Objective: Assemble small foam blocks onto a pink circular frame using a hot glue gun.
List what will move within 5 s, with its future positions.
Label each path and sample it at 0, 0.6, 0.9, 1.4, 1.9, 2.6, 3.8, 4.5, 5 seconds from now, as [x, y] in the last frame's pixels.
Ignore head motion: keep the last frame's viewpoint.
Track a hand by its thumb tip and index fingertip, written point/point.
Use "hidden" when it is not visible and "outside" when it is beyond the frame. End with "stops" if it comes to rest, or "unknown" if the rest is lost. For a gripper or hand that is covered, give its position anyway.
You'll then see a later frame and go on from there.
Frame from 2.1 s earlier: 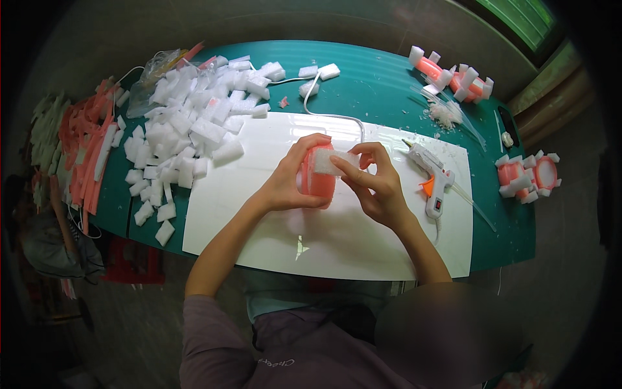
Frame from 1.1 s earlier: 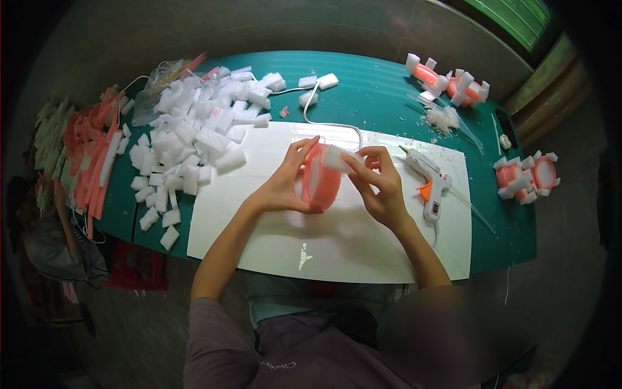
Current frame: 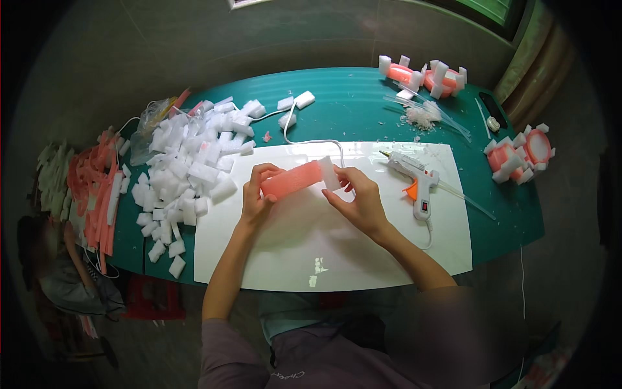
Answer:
pink circular foam frame: [293, 181] [287, 185] [285, 189] [302, 185] [301, 185] [306, 183] stops
white foam block: [329, 174] [322, 190] [313, 203] hidden hidden hidden [312, 210] stops
hot glue gun: [417, 177] [417, 177] [417, 177] [417, 177] [417, 177] [417, 177] [382, 172] [371, 182] [375, 183]
left hand: [286, 196]/[280, 171] [290, 192]/[272, 170] [287, 194]/[273, 172] [299, 197]/[303, 168] [304, 197]/[293, 162] [305, 194]/[282, 181] [308, 195]/[284, 183] unknown
right hand: [327, 193]/[334, 168] [319, 202]/[322, 188] [312, 212]/[316, 196] [326, 212]/[339, 197] [328, 185]/[321, 171] [424, 194]/[435, 197] [383, 206]/[373, 195] [372, 214]/[368, 212] [376, 217]/[376, 213]

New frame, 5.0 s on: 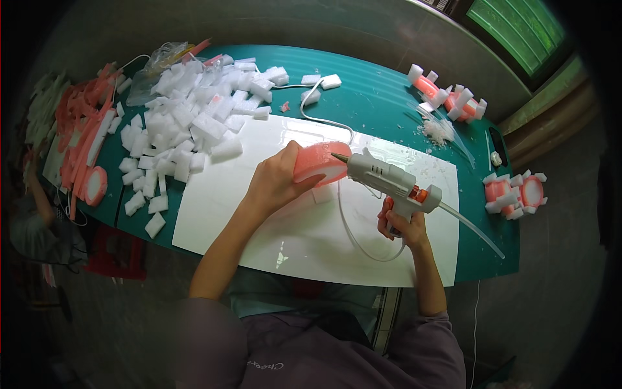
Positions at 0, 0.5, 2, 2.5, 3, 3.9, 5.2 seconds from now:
pink circular foam frame: [322, 163] hidden [324, 150] [332, 156] [316, 181] [323, 160] [314, 164]
white foam block: [322, 194] hidden [309, 200] [322, 192] stops
hot glue gun: [391, 181] [394, 180] [438, 188] stops
white foam block: hidden hidden hidden hidden [216, 126] [338, 148] [335, 155]
right hand: [385, 214]/[384, 210] [388, 213]/[383, 206] [249, 202]/[243, 189] [189, 169]/[177, 164] [216, 116]/[211, 98] [335, 164]/[339, 140] [342, 173]/[334, 146]

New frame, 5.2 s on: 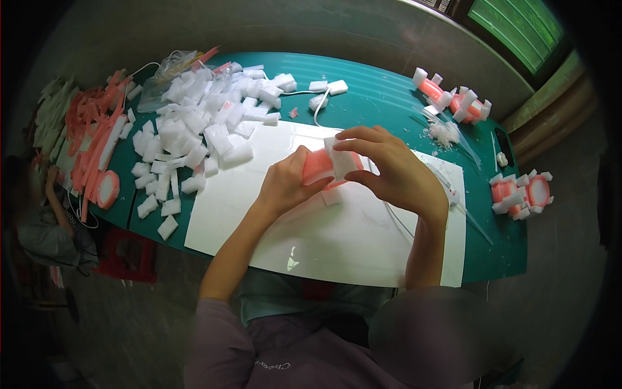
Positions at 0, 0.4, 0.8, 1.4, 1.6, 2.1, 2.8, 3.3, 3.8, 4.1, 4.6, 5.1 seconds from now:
white foam block: [342, 159] [343, 159] [344, 159] [341, 161] [340, 160] [327, 158] [330, 158] [335, 158] stops
right hand: [349, 176]/[342, 150] [350, 174]/[341, 150] [353, 174]/[339, 146] [350, 177]/[344, 153] [345, 173]/[340, 147] [295, 307]/[274, 290] [299, 373]/[292, 362] [340, 158]/[334, 140] [343, 155]/[340, 142] [339, 156]/[338, 138] stops

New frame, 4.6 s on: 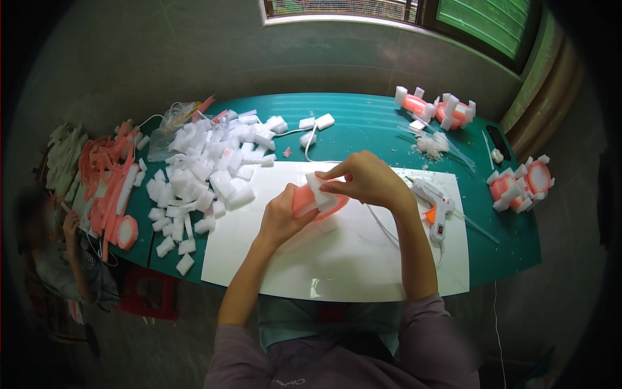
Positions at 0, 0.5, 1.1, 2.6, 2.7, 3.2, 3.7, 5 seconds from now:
right hand: [323, 187]/[320, 172] [326, 188]/[319, 175] [330, 194]/[323, 183] [325, 193]/[320, 179] [324, 193]/[319, 180] [322, 196]/[316, 180] [326, 182]/[329, 173] [296, 340]/[295, 337]

